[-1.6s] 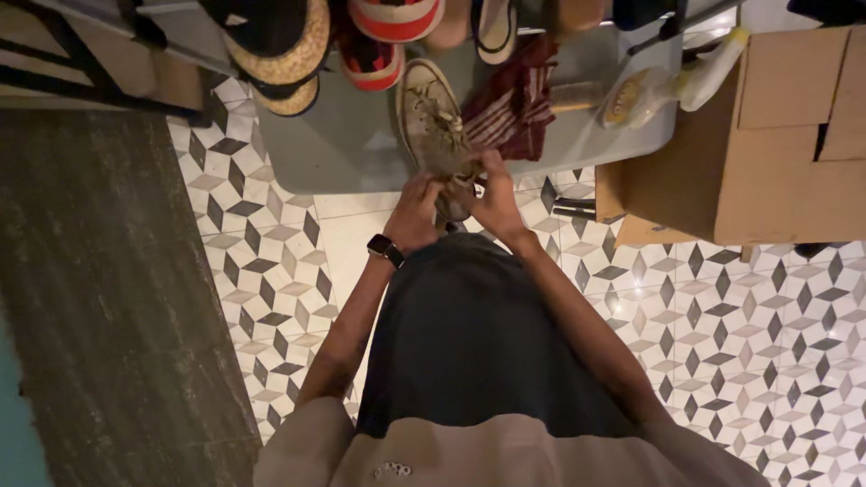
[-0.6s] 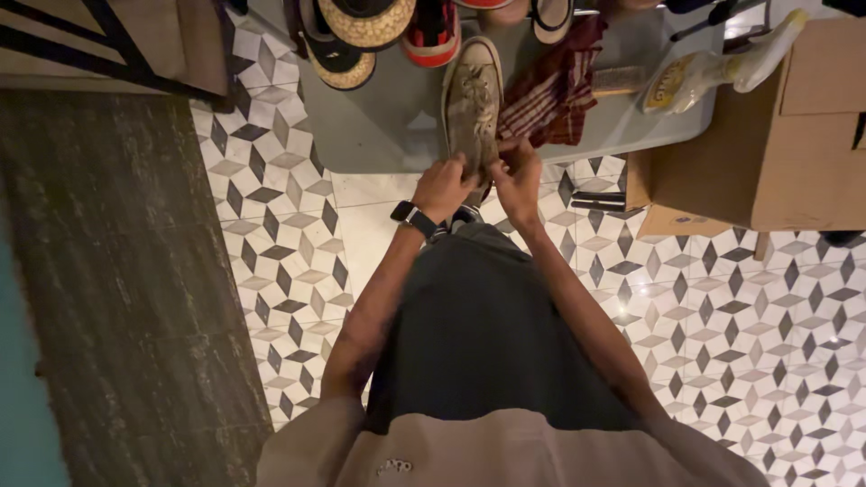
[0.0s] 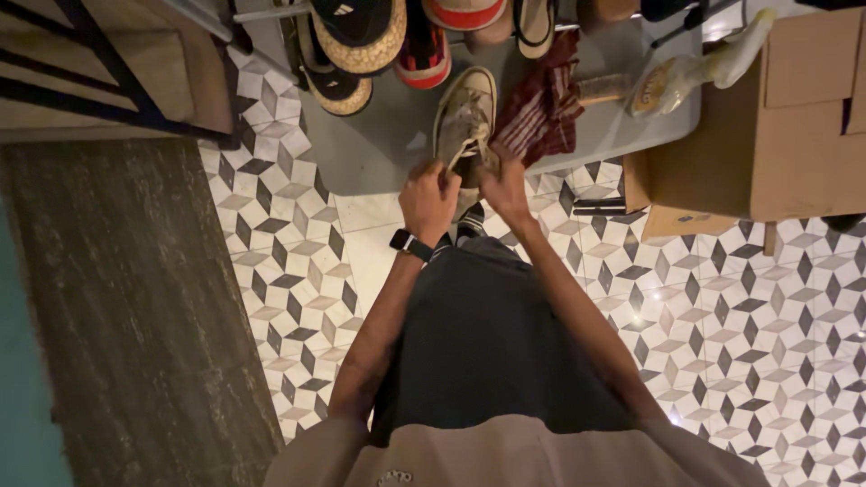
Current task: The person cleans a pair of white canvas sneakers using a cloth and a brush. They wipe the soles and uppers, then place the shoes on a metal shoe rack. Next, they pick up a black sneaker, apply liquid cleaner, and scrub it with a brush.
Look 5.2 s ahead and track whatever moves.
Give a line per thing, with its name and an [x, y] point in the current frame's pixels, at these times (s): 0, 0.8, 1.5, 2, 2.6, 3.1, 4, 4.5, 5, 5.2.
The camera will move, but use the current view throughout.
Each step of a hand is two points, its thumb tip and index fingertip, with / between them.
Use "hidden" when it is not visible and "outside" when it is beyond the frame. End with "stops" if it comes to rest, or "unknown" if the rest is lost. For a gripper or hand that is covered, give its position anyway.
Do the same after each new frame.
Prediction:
white canvas high-top sneaker: [465, 133] [461, 172] [360, 146] outside outside outside hidden hidden hidden hidden
left hand: [454, 170]/[443, 174] [478, 251]/[450, 202] [345, 228]/[326, 222] outside outside outside unknown
right hand: [484, 164]/[488, 139] [478, 205]/[476, 185] [534, 138]/[543, 82] outside outside outside unknown

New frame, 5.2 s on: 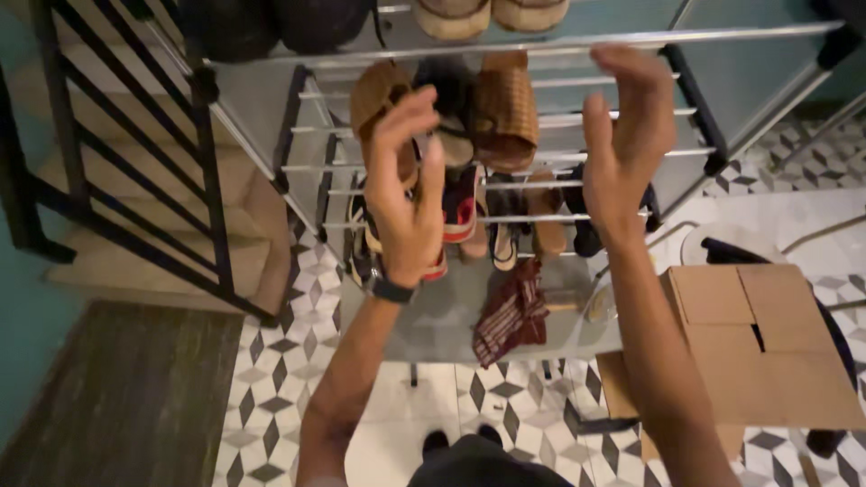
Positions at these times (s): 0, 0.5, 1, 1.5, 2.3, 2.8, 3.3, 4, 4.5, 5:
black sneaker with white stripes: [416, 260] [416, 260] [416, 260] [416, 260] [471, 206] [487, 257] [554, 291] [566, 272] [550, 277] [537, 283]
left hand: [435, 146]/[431, 128] [488, 301]/[488, 290] [474, 316]/[475, 308] [450, 293]/[440, 276] [455, 284]/[456, 245] [469, 363]/[475, 329] [534, 373]/[511, 346] [550, 343]/[519, 314] [538, 349]/[504, 318] [530, 353]/[488, 319]
right hand: [591, 95]/[603, 64] [501, 284]/[503, 273] [483, 309]/[484, 298] [480, 294]/[480, 277] [460, 268]/[472, 242] [495, 376]/[506, 346] [538, 391]/[548, 365] [542, 352]/[544, 329] [549, 362]/[554, 337] [615, 324]/[647, 308]

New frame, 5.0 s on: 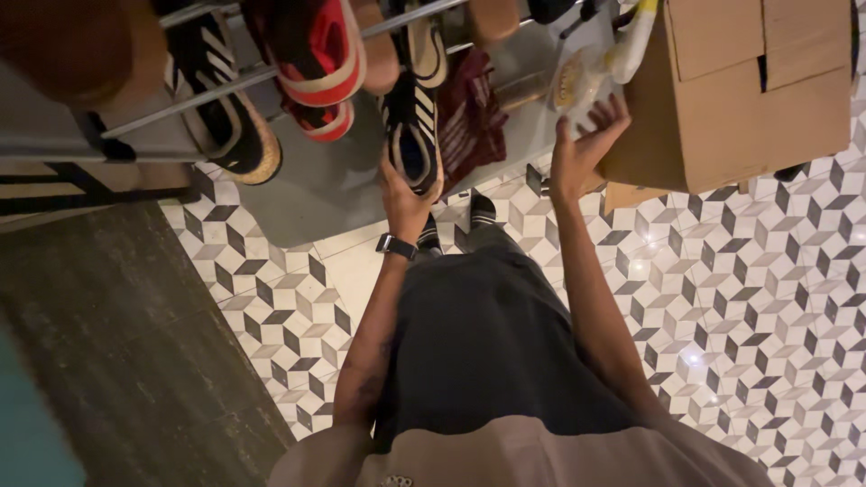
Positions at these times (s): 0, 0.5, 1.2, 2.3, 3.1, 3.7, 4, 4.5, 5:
black sneaker with white stripes: [411, 133] [412, 128] [402, 130] [393, 152] [411, 153] stops
clear spray bottle with yellow nozzle: [598, 65] [609, 53] [617, 91] [436, 233] [436, 237] [449, 224] [437, 235] [417, 255] [457, 223]
left hand: [442, 180]/[384, 142] [437, 171]/[380, 144] [421, 175]/[378, 151] [380, 194]/[354, 174] [386, 190]/[381, 177] stops
right hand: [562, 122]/[611, 96] [570, 81]/[636, 35] [582, 88]/[603, 71] [424, 205]/[431, 192] [426, 207]/[437, 197] [444, 182]/[449, 180] [424, 208]/[432, 194] [399, 243]/[402, 229] [453, 186]/[463, 174]

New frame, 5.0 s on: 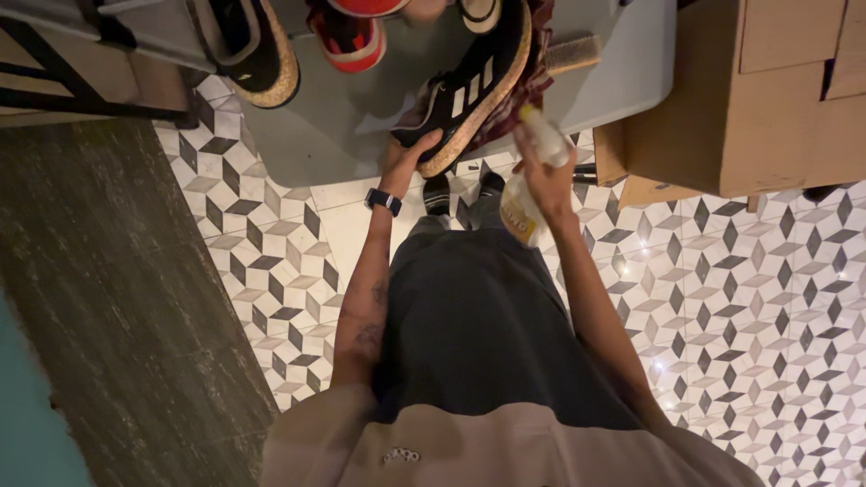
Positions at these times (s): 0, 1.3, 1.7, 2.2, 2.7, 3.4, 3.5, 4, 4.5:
black sneaker with white stripes: [470, 92] [469, 96] [467, 97] [461, 105] [462, 106] [458, 106] [456, 106] [467, 96] [467, 95]
clear spray bottle with yellow nozzle: [532, 176] [653, 60] stops
cream sandal with black straps: [479, 14] [479, 14] [479, 14] outside outside outside outside outside outside
right hand: [518, 134]/[525, 122] [622, 52]/[687, 34] [618, 82]/[688, 87] [464, 36]/outside [466, 21]/[493, 3] outside outside [557, 71]/[575, 33] [535, 84]/[554, 37]

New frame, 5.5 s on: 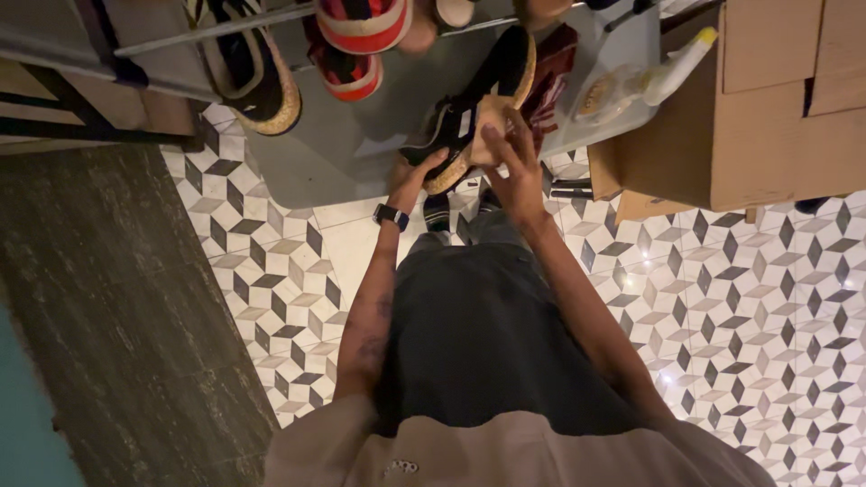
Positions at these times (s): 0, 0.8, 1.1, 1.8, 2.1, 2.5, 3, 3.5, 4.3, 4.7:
wooden scrub brush: [490, 130] [474, 155] [450, 177] [488, 137] [464, 151] [462, 150] [483, 121] [483, 120] [437, 168] [436, 166]
left hand: [443, 155]/[437, 150] [437, 150]/[440, 142] [435, 149]/[436, 143] [445, 149]/[412, 121] [433, 136]/[419, 124] [434, 130]/[436, 105] [434, 133]/[436, 106] [435, 133]/[426, 116] [442, 124]/[422, 116] [445, 120]/[424, 117]
right hand: [479, 166]/[484, 128] [446, 185]/[475, 131] [434, 212]/[449, 158] [457, 166]/[489, 114] [446, 183]/[471, 121] [444, 181]/[490, 108] [463, 151]/[502, 81] [458, 152]/[506, 81] [425, 192]/[456, 128] [419, 195]/[452, 133]

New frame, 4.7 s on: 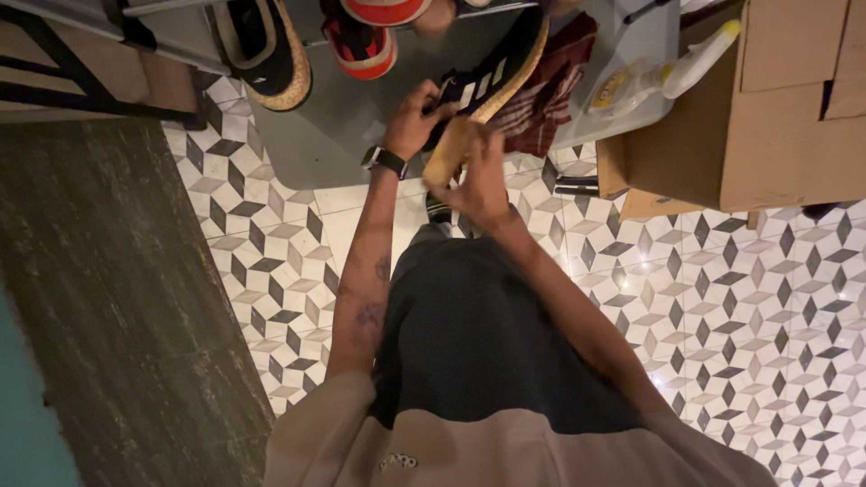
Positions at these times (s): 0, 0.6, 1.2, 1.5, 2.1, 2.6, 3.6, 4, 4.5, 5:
wooden scrub brush: [447, 153] [442, 157] [446, 155] [474, 123] [456, 137] [466, 132] [495, 117] [445, 160] [446, 154] [429, 174]
right hand: [427, 182]/[464, 119] [428, 179]/[460, 119] [430, 180]/[464, 122] [450, 156]/[496, 95] [434, 166]/[476, 104] [442, 166]/[485, 100] [466, 147]/[518, 82] [430, 187]/[457, 125] [432, 181]/[463, 114] [421, 200]/[442, 136]

